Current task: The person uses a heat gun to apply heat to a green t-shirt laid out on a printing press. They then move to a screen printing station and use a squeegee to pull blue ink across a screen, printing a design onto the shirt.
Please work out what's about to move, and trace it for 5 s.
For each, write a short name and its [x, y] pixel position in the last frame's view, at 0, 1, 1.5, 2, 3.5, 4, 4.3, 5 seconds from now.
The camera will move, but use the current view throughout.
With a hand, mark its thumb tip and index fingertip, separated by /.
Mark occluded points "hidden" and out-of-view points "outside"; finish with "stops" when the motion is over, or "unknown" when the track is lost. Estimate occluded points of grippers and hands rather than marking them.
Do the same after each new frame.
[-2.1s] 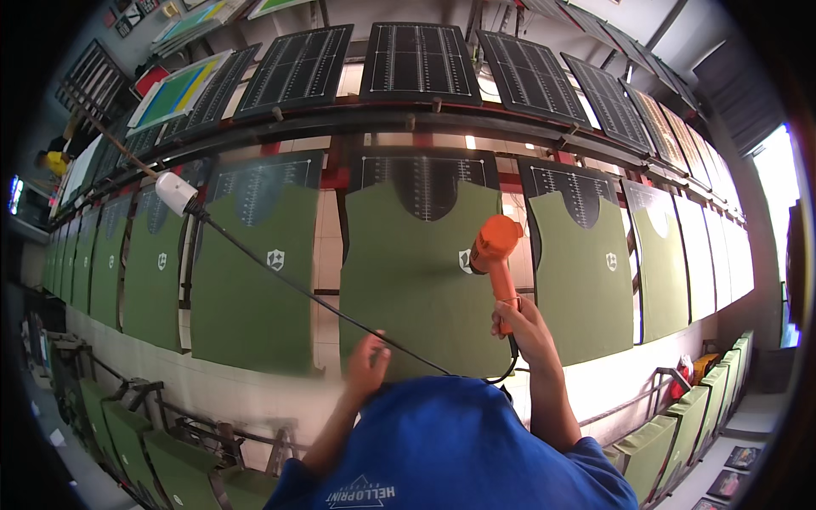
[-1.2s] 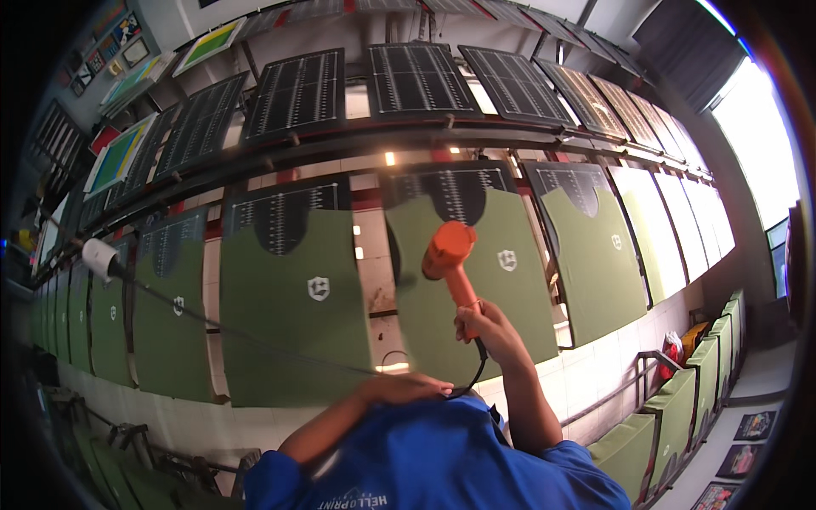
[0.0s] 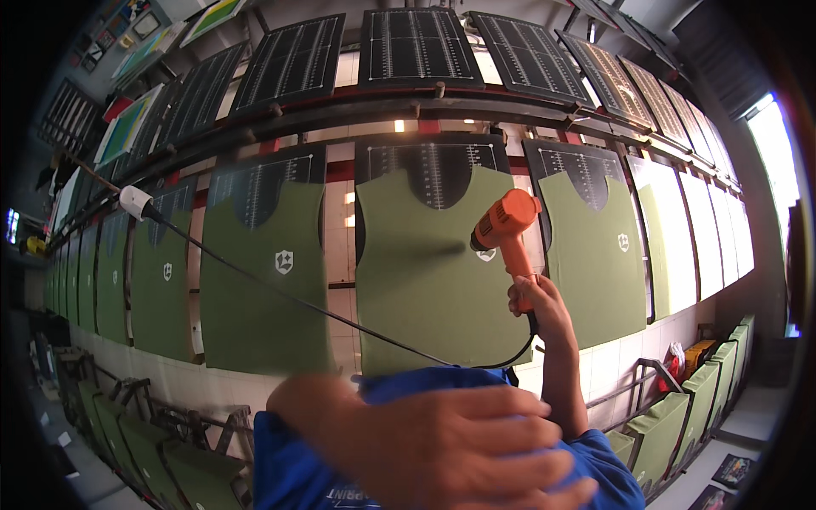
orange heat gun: [509, 232] [510, 246] [512, 240] [636, 245] [653, 235] [655, 241] [651, 235] [684, 234]
black power cord: [325, 312] [326, 317] [353, 311] [484, 306] [562, 290] [561, 300] [560, 305] [625, 291]
left hand: [533, 493]/[560, 473] [388, 363]/[389, 362] [487, 371]/[493, 369] [591, 362]/[588, 360] [545, 269]/[529, 249] [569, 303]/[569, 281] [601, 340]/[604, 333] [666, 321]/[663, 322]
right hand: [519, 276]/[516, 284] [519, 293]/[515, 296] [520, 288]/[516, 295] [636, 281]/[627, 281] [660, 267]/[653, 270] [663, 273]/[656, 278] [657, 269]/[653, 275] [689, 262]/[683, 266]

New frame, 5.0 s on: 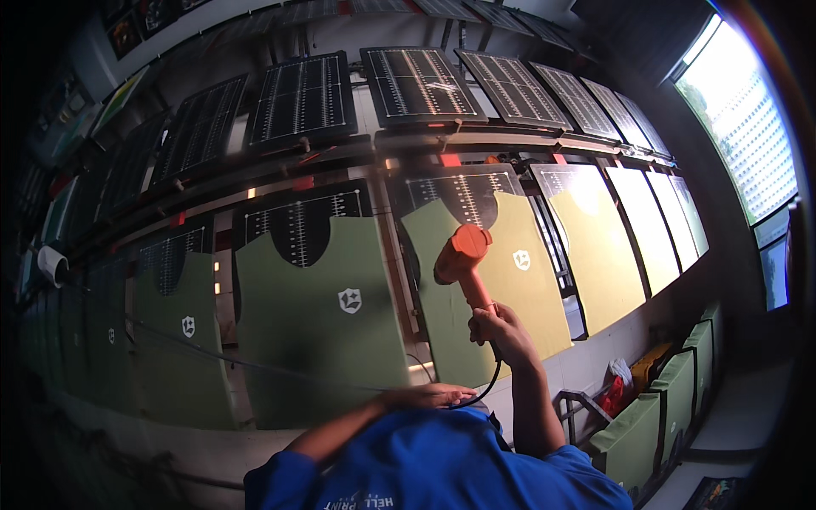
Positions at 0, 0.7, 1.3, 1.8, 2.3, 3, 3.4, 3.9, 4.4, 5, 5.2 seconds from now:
orange heat gun: [465, 264] [550, 234] [550, 235] [551, 243] [556, 247] [625, 229] [639, 218] [637, 218] [638, 220] stops
black power cord: [281, 372] [408, 347] [404, 335] [402, 336] [418, 344] [562, 307] [591, 264] [597, 276] [597, 276] [589, 276] [589, 278]
left hand: [460, 396]/[474, 391] [522, 348]/[519, 350] [509, 356]/[510, 359] [507, 363]/[509, 366] [523, 367]/[524, 368] [627, 324]/[621, 330] [642, 305]/[638, 308] [587, 308]/[583, 300] [538, 322]/[529, 317] [559, 313]/[550, 306] [603, 318]/[599, 305]
right hand: [477, 310]/[473, 315] [559, 268]/[554, 274] [563, 269]/[558, 276] [560, 281]/[558, 288] [569, 284]/[568, 292] [631, 256]/[626, 261] [647, 240]/[644, 248] [647, 242]/[643, 247] [649, 244]/[645, 250] stops

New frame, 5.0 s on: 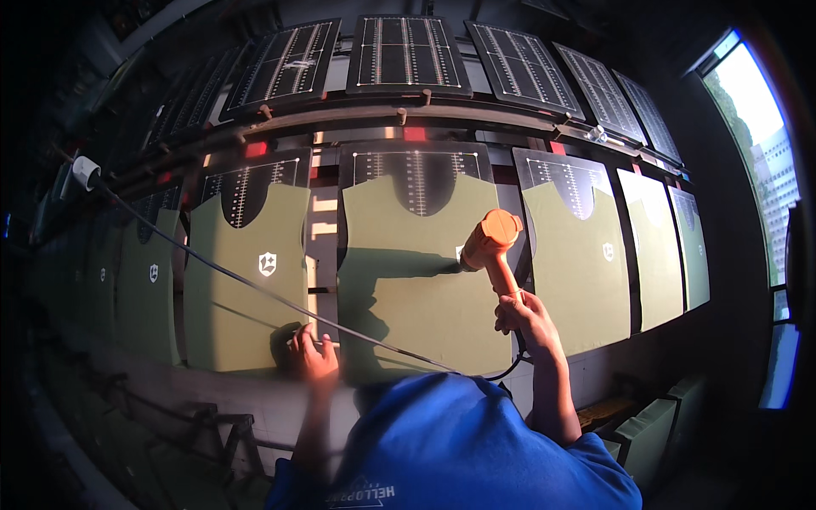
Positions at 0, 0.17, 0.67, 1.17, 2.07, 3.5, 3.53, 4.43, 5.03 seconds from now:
orange heat gun: [493, 247] [493, 250] [515, 241] [645, 240] [642, 237] [644, 237] [648, 237] [694, 239] [693, 241]
black power cord: [300, 310] [300, 312] [354, 326] [523, 304] [543, 290] [577, 297] [584, 296] [660, 283] [648, 286]
left hand: [329, 340]/[316, 328] [404, 371]/[412, 351] [507, 375]/[508, 376] [612, 355]/[607, 358] [501, 305]/[497, 297] [624, 341]/[621, 342] [628, 340]/[625, 342] [675, 312]/[668, 317] [631, 298]/[628, 297]
right hand: [502, 296]/[500, 304] [502, 298]/[500, 306] [527, 287]/[524, 294] [645, 272]/[641, 281] [648, 268]/[643, 276] [652, 270]/[646, 275] [655, 270]/[649, 275] [697, 261]/[693, 266] [696, 263]/[689, 263]

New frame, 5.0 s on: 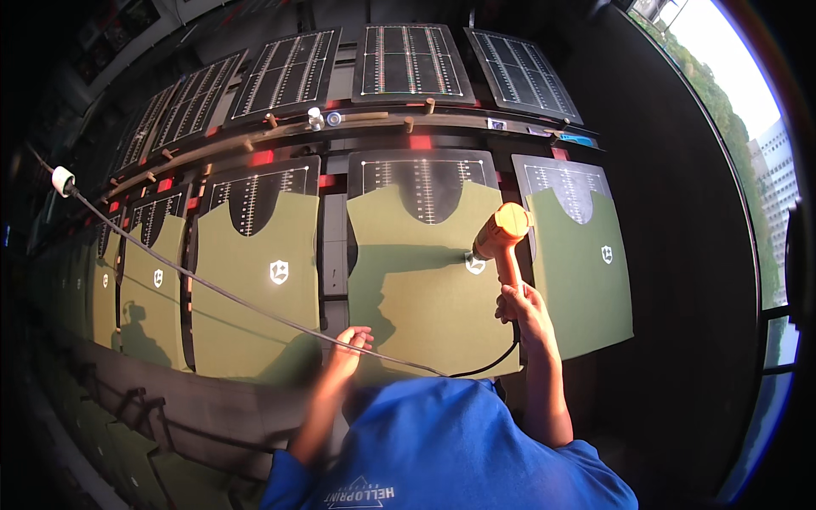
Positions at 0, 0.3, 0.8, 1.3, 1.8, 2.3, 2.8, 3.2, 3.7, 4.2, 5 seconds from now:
orange heat gun: [504, 241] [500, 249] [500, 254] [505, 251] [627, 245] [638, 236] [641, 239] [642, 243] [639, 247] [646, 251] [621, 509]
black power cord: [293, 324] [285, 327] [288, 324] [308, 331] [441, 318] [516, 299] [521, 304] [518, 309] [522, 306] [531, 297] [673, 431]
left hand: [365, 334]/[371, 332] [369, 334]/[374, 331] [432, 379]/[442, 375] [472, 382]/[474, 383] [571, 362]/[569, 365] [592, 337]/[593, 337] [581, 343]/[577, 336] [576, 341]/[570, 331] [578, 342]/[571, 332] [585, 344]/[581, 341] [690, 466]/[673, 441]
right hand: [503, 286]/[498, 284] [503, 294]/[497, 292] [506, 299]/[506, 309] [514, 297]/[508, 299] [625, 278]/[621, 287] [641, 268]/[637, 276] [641, 272]/[637, 279] [643, 275]/[639, 282] [642, 281]/[636, 285] [643, 285]/[639, 292] outside

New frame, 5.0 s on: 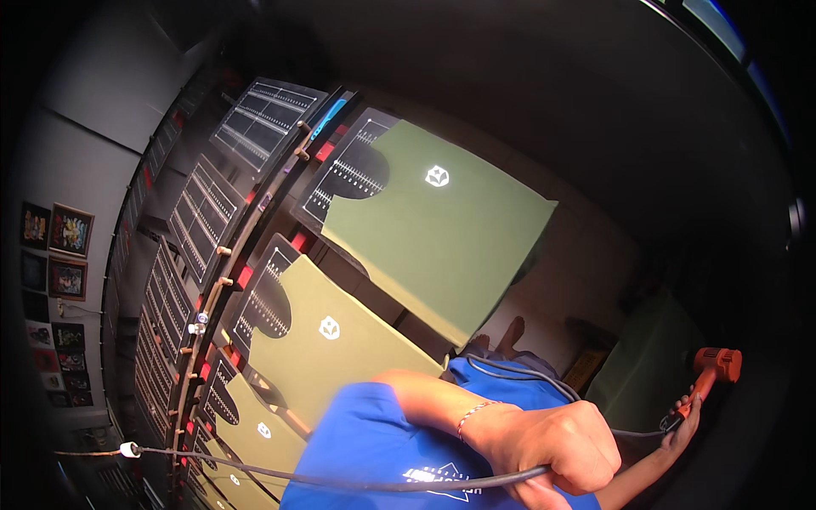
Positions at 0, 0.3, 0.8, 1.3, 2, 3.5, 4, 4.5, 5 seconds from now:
orange heat gun: [710, 374] [709, 394] [698, 420] [680, 430] [676, 432] [671, 441] outside outside outside
black power cord: [510, 478] [581, 473] [578, 244] [671, 248] [717, 265] [700, 283] [651, 416] [643, 446] [639, 456]
left hand: outside/[553, 472] outside/[597, 470] [529, 44]/[526, 91] [720, 74]/[705, 101] [758, 142]/[743, 157] [744, 128]/[742, 158] [752, 313]/[738, 333] [729, 397]/[708, 403] [729, 419]/[706, 418]
right hand: [700, 395]/[695, 384] [696, 419]/[692, 407] [681, 435]/[676, 432] [665, 438]/[659, 434] [663, 433]/[657, 430] [654, 446]/[649, 442] outside outside outside

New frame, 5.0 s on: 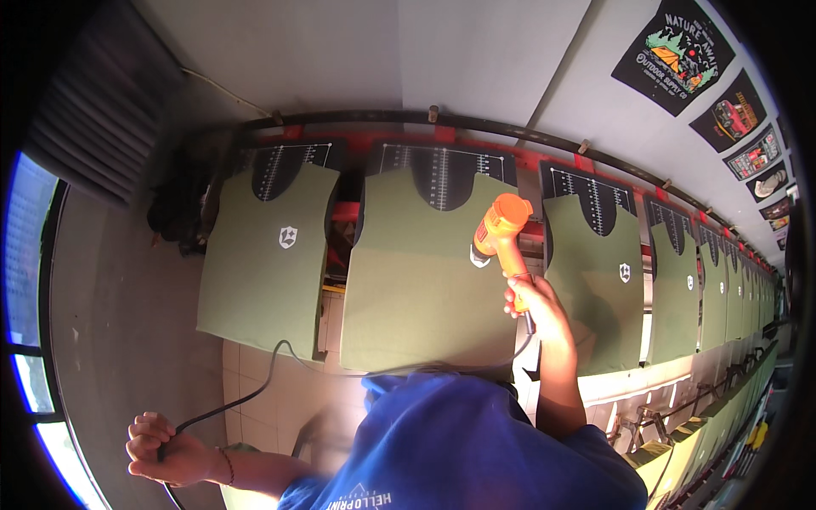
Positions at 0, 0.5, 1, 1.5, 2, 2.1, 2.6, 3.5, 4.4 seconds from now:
orange heat gun: [504, 233] [507, 243] [496, 243] [500, 226] [650, 257] [652, 260] [653, 256] [653, 266] [662, 270]
black power cord: [283, 342] [290, 336] [284, 326] [301, 326] [527, 367] [552, 368] [563, 344] [483, 358] [565, 405]
left hand: [129, 468]/[156, 448] [127, 457]/[154, 438] [121, 436]/[149, 419] [133, 452]/[166, 431] outside outside outside [467, 349]/[460, 341] [552, 370]/[544, 368]
right hand: [510, 280]/[508, 284] [517, 292]/[514, 291] [505, 292]/[503, 292] [511, 271]/[509, 276] [646, 292]/[637, 290] [653, 293]/[644, 291] [654, 288]/[647, 290] [655, 299]/[649, 302] [667, 304]/[662, 307]

